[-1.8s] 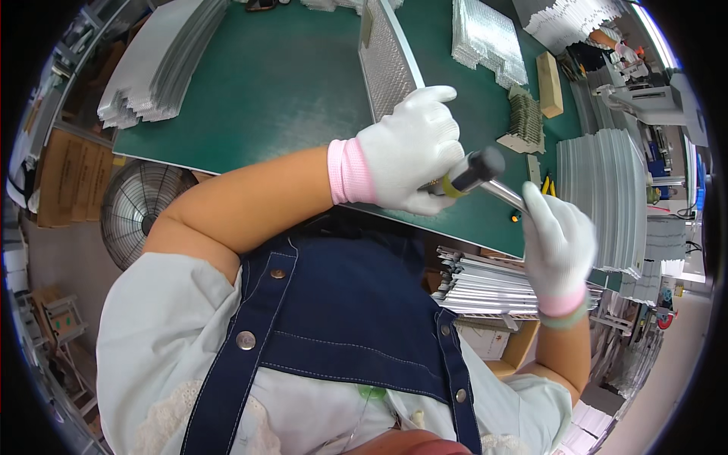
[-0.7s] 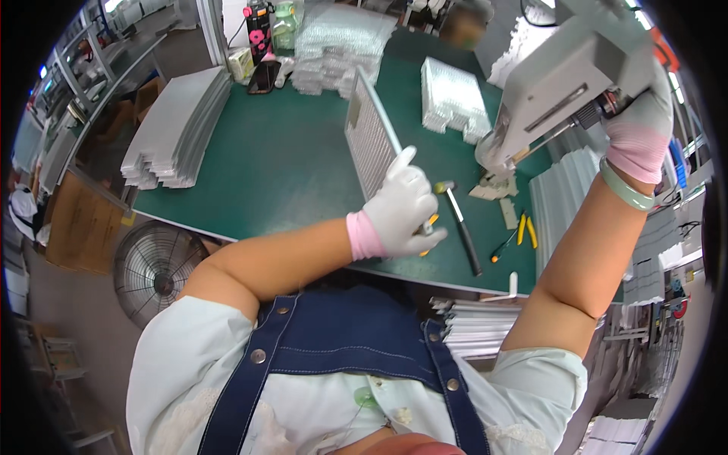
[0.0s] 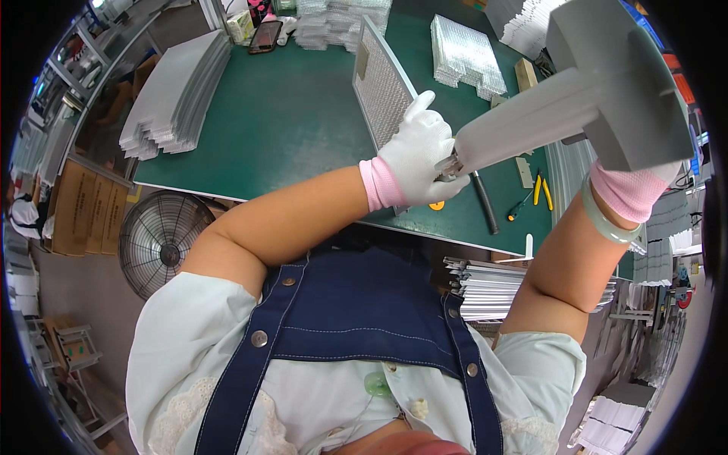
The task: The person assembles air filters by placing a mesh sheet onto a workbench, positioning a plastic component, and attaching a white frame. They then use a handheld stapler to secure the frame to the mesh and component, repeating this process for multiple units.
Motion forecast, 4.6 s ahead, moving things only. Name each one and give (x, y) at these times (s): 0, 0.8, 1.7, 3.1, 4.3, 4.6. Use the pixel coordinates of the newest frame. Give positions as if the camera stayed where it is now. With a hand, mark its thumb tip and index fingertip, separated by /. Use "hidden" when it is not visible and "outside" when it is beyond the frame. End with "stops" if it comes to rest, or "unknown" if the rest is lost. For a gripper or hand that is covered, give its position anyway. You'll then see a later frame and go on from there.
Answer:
metal-framed mesh filter panel: (384, 91) (387, 95) (391, 96) (392, 128) stops
gray and orange power fastening gun: (586, 100) (525, 62) (565, 69) (527, 58) (532, 67) (542, 90)
small green-handled screwdriver: (516, 208) (516, 208) (516, 208) (516, 208) (380, 181) (524, 207)
left hand: (464, 184)/(446, 166) (464, 177)/(468, 157) (460, 181)/(439, 170) (537, 87)/(530, 108) (546, 79)/(542, 88) (551, 71)/(563, 90)
right hand: (651, 87)/(639, 39) (557, 34)/(537, 14) unknown

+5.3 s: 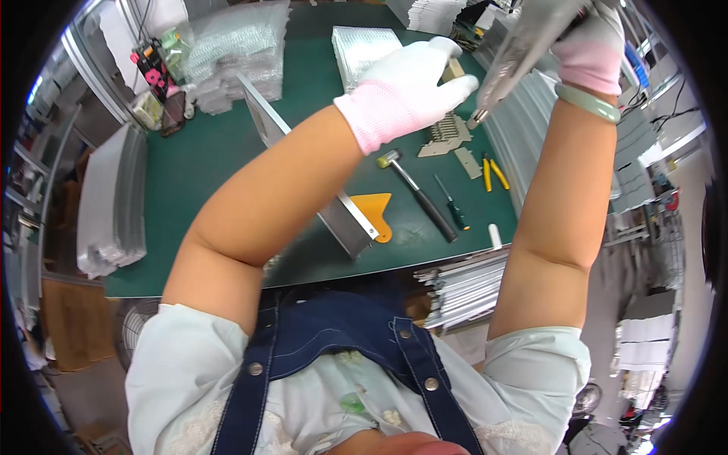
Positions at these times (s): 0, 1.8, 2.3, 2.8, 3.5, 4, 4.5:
metal-framed mesh filter panel: (301, 171) (334, 141) (337, 136) (337, 136) (343, 143) (342, 143) (334, 142)
gray and orange power fastening gun: (540, 28) hidden (564, 104) (556, 105) (501, 52) (507, 67) (442, 83)
left hand: (470, 84)/(450, 70) (379, 242)/(380, 205) (404, 236)/(389, 205) (411, 230)/(389, 211) (427, 215)/(423, 180) (425, 217)/(401, 200) (422, 216)/(425, 182)

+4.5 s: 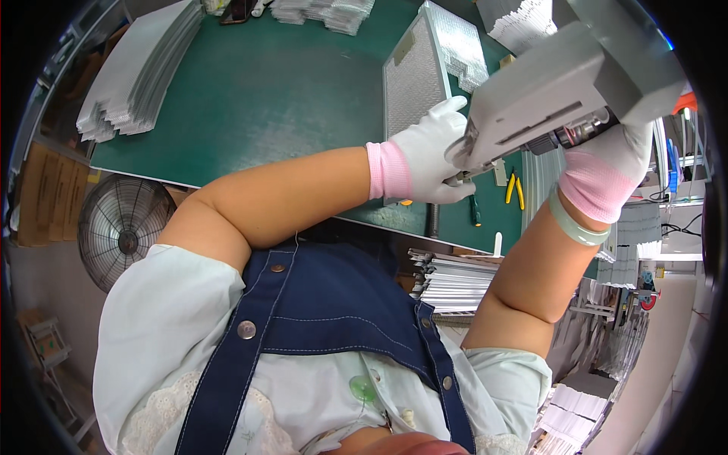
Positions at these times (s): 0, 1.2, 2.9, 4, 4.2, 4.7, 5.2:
metal-framed mesh filter panel: (415, 89) (431, 97) (324, 171) (414, 297) (414, 295) (416, 237) (419, 237)
gray and orange power fastening gun: (569, 85) (576, 110) (553, 161) (487, 133) (488, 121) (583, 125) (587, 134)
left hand: (470, 189)/(484, 160) (470, 190)/(467, 167) (328, 89)/(312, 76) (362, 277)/(367, 273) (373, 275)/(372, 268) (418, 202)/(409, 188) (422, 207)/(419, 194)
right hand: (636, 88)/(615, 45) (626, 97)/(615, 68) (623, 173)/(631, 147) (573, 118)/(572, 114) (576, 127)/(571, 119) unknown

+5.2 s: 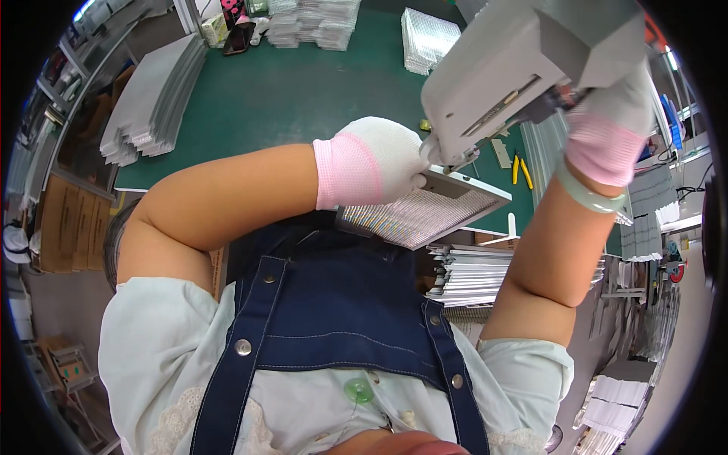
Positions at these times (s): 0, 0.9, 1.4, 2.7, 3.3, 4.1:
metal-framed mesh filter panel: (419, 207) (423, 209) (425, 212) (263, 111) (285, 117) (369, 144)
black-handled mallet: (428, 129) (428, 129) (428, 129) (414, 51) (419, 126) (420, 105)
gray and orange power fastening gun: (529, 63) (477, 65) (547, 91) (605, 64) stops
left hand: (415, 178)/(412, 168) (422, 179)/(425, 173) (426, 178)/(438, 172) (213, 166)/(216, 151) (305, 187)/(308, 140) (361, 229)/(356, 245)
right hand: (624, 50)/(600, 10) (555, 24)/outside (574, 20)/outside (436, 99)/(445, 88) (422, 150)/(432, 149) (414, 183)/(414, 172)

